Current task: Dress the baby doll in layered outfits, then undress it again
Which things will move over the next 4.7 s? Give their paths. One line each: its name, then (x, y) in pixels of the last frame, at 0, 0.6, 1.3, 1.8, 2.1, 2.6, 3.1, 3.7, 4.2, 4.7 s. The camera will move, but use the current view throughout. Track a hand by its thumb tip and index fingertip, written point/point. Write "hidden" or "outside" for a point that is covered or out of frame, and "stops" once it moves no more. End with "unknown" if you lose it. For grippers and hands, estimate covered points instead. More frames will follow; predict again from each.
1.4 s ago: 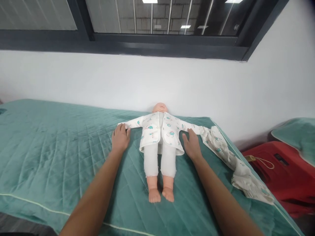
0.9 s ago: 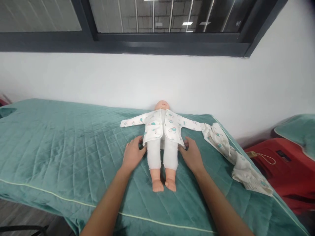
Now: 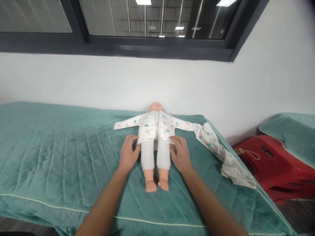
white printed baby shirt: (149, 128) (139, 126) (137, 132) (138, 127) stops
white printed baby pants: (225, 156) (225, 156) (225, 156) (220, 152) (215, 160) (181, 159) hidden hidden (144, 196) (144, 191)
right hand: (174, 146)/(169, 138) (181, 135)/(179, 137) (189, 141)/(190, 144) (228, 176)/(229, 167) (222, 180)/(219, 171) (173, 127)/(161, 117) unknown

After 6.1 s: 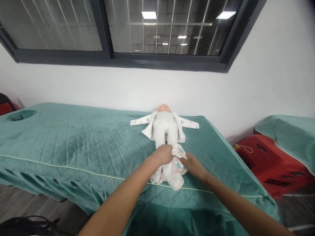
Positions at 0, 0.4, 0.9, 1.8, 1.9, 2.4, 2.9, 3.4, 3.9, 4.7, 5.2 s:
white printed baby pants: (172, 168) (172, 162) (168, 150) (167, 142) (166, 141) (163, 140) (165, 138) (168, 138) (172, 144) (171, 157) (173, 154)
left hand: (172, 158)/(174, 158) (181, 148)/(181, 147) (180, 130)/(177, 130) (171, 122)/(169, 124) (167, 122)/(165, 123) (162, 123)/(164, 125) (162, 124)/(163, 126) (167, 127)/(167, 130) (167, 135)/(169, 137) (164, 160)/(161, 161) (166, 157)/(164, 160)
right hand: (176, 158)/(175, 158) (183, 151)/(178, 149) (182, 135)/(178, 133) (181, 124)/(178, 127) (179, 125)/(179, 127) (165, 125)/(167, 126) (164, 125)/(165, 127) (165, 124)/(162, 124) (168, 138)/(165, 136) (168, 148)/(167, 146) (169, 145)/(169, 144)

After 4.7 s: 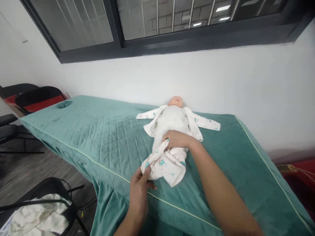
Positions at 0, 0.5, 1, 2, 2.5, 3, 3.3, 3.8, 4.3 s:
white printed baby pants: (166, 163) (169, 160) (164, 152) (166, 140) (167, 137) (167, 140) stops
left hand: (152, 166)/(153, 165) (156, 162)/(157, 165) (148, 140)/(150, 139) (162, 125)/(163, 130) (162, 116)/(161, 120) (158, 123)/(156, 124) (156, 121)/(155, 121) (160, 124)/(161, 123) (156, 126)/(159, 124)
right hand: (166, 151)/(165, 148) (167, 148)/(168, 147) (166, 146)/(165, 144) (170, 123)/(171, 124) (181, 115)/(183, 118) (182, 125)/(185, 126) (185, 126)/(188, 127) (182, 127)/(184, 126) (181, 128)/(179, 128)

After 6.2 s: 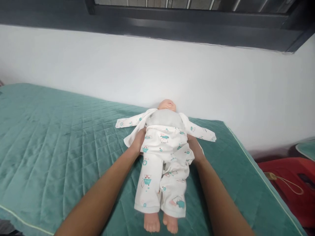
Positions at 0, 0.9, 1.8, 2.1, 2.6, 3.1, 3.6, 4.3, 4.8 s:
left hand: (154, 129)/(157, 136) (148, 125)/(148, 125) (160, 117)/(156, 120) (154, 122)/(150, 125) (148, 117)/(146, 120) (148, 128)/(148, 128) (146, 129)/(147, 128) (149, 131)/(151, 129) (151, 131)/(152, 129)
right hand: (175, 143)/(173, 141) (179, 133)/(178, 131) (178, 120)/(179, 124) (179, 128)/(181, 132) (177, 121)/(177, 124) (182, 131)/(181, 132) (182, 130)/(184, 132) (179, 132)/(180, 131) (178, 132)/(179, 129)

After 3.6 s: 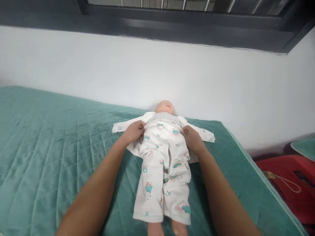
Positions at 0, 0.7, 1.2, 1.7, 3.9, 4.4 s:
left hand: (144, 133)/(145, 131) (148, 134)/(150, 132) (150, 135)/(151, 132) (148, 133)/(153, 132) unknown
right hand: (181, 132)/(183, 135) (178, 134)/(179, 133) (177, 134)/(179, 132) (176, 134)/(176, 134) (174, 136)/(174, 135) (176, 134)/(175, 134)

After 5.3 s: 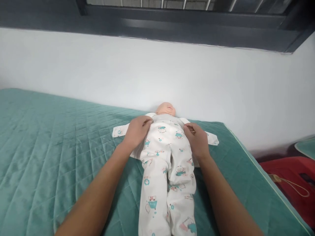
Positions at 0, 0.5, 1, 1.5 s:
left hand: (150, 123)/(154, 124) (161, 127)/(158, 127) (158, 117)/(157, 118) (155, 122)/(156, 122)
right hand: (185, 128)/(184, 128) (174, 127)/(176, 127) (172, 118)/(175, 121) (175, 122)/(176, 124)

